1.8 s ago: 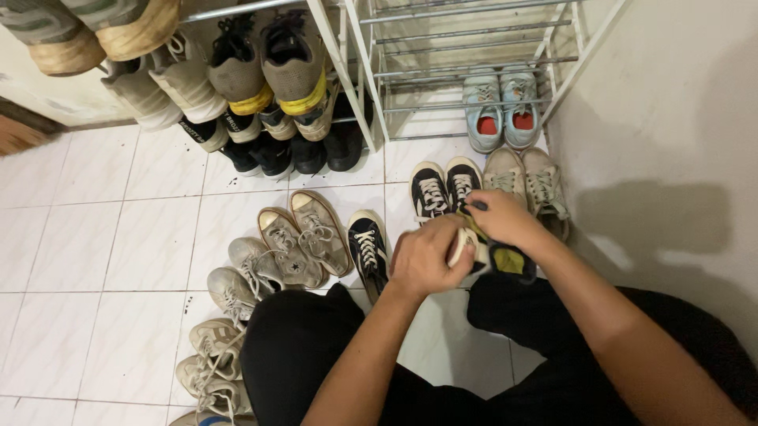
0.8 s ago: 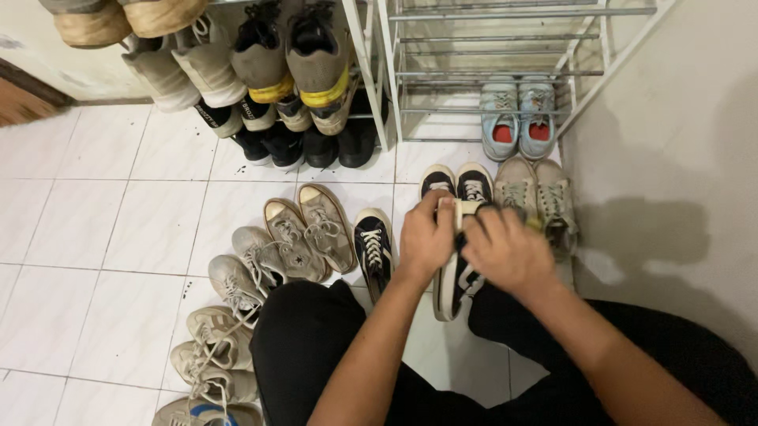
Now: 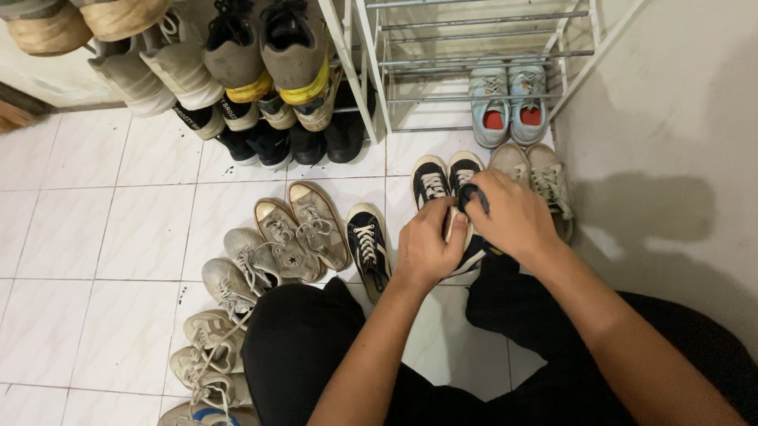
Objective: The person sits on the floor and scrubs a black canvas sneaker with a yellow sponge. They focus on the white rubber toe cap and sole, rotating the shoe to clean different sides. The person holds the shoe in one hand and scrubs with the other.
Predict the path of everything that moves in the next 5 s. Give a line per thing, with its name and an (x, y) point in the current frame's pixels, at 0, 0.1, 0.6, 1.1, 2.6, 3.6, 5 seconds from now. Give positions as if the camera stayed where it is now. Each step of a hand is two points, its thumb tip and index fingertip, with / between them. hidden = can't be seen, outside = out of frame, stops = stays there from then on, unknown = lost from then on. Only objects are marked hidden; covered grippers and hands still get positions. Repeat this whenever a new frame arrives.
black canvas sneaker with white sole: (467, 248) (466, 246) (437, 258) (453, 261) (455, 249) (447, 251) (423, 274)
yellow and gray sponge cloth: (474, 199) (474, 201) (451, 219) (469, 217) (481, 214) (464, 233) (474, 282)
left hand: (461, 215)/(455, 203) (458, 212)/(453, 200) (428, 192)/(428, 192) (445, 198)/(446, 195) (450, 198)/(452, 192) (446, 207)/(447, 200) (475, 246)/(461, 184)
right hand: (473, 199)/(477, 185) (472, 202)/(478, 189) (457, 224)/(464, 213) (474, 207)/(479, 194) (476, 195)/(485, 187) (459, 219)/(470, 217) (475, 297)/(452, 238)

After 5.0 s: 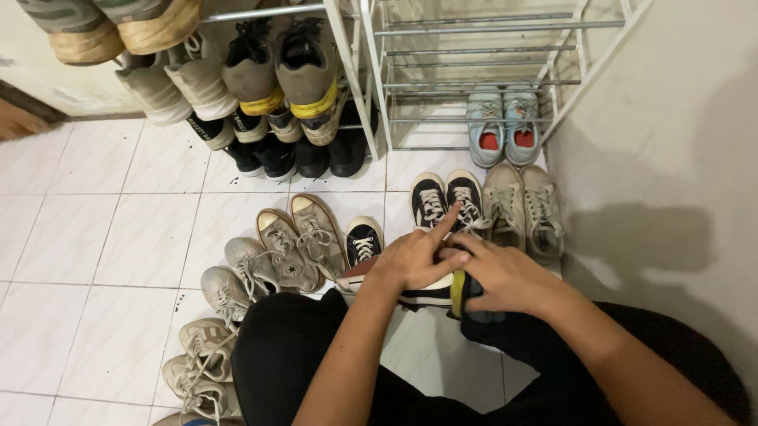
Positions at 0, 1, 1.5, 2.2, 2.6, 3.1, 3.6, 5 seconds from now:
black canvas sneaker with white sole: (417, 288) (385, 250) (433, 177) (422, 182) (394, 171) (451, 198) (416, 179) (400, 191)
yellow and gray sponge cloth: (467, 296) (453, 281) (460, 259) (454, 272) (501, 275) (512, 210) (455, 237) (438, 264)
left hand: (468, 261)/(455, 202) (464, 245)/(436, 189) (422, 190)/(403, 190) (447, 195)/(438, 184) (424, 193)/(400, 176) (450, 213)/(434, 205) (419, 197)/(401, 189) (394, 195)/(388, 190)
right hand: (467, 311)/(445, 253) (429, 283)/(435, 249) (473, 222)/(483, 202) (465, 242)/(475, 218) (473, 261)/(466, 216) (507, 194)/(537, 167) (450, 250)/(448, 211) (440, 278)/(429, 267)

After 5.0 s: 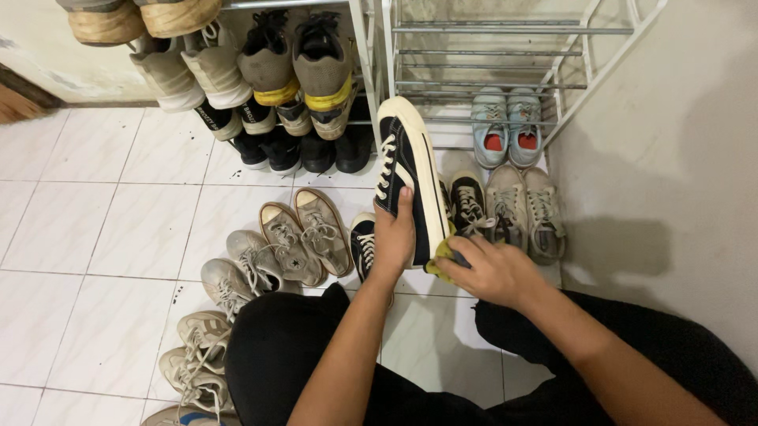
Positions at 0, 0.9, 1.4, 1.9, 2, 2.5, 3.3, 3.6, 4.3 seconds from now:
black canvas sneaker with white sole: (411, 186) (435, 197) (437, 196) (450, 204) (434, 197) (420, 184) (439, 190) (444, 198) (432, 189)
yellow and gray sponge cloth: (448, 258) (467, 213) (459, 233) (485, 205) (462, 225) (444, 269) (452, 241) (456, 240) (442, 251)
left hand: (406, 189)/(399, 185) (432, 209)/(415, 207) (431, 211)/(416, 207) (444, 219)/(422, 210) (431, 208)/(412, 207) (416, 198)/(401, 197) (432, 212)/(401, 197) (433, 221)/(407, 207) (420, 211)/(396, 198)
right hand: (449, 272)/(439, 260) (459, 232)/(454, 205) (449, 242)/(451, 231) (481, 212)/(481, 189) (458, 238)/(456, 219) (443, 266)/(444, 257) (450, 250)/(451, 233) (459, 240)/(461, 233) (446, 258)/(443, 246)

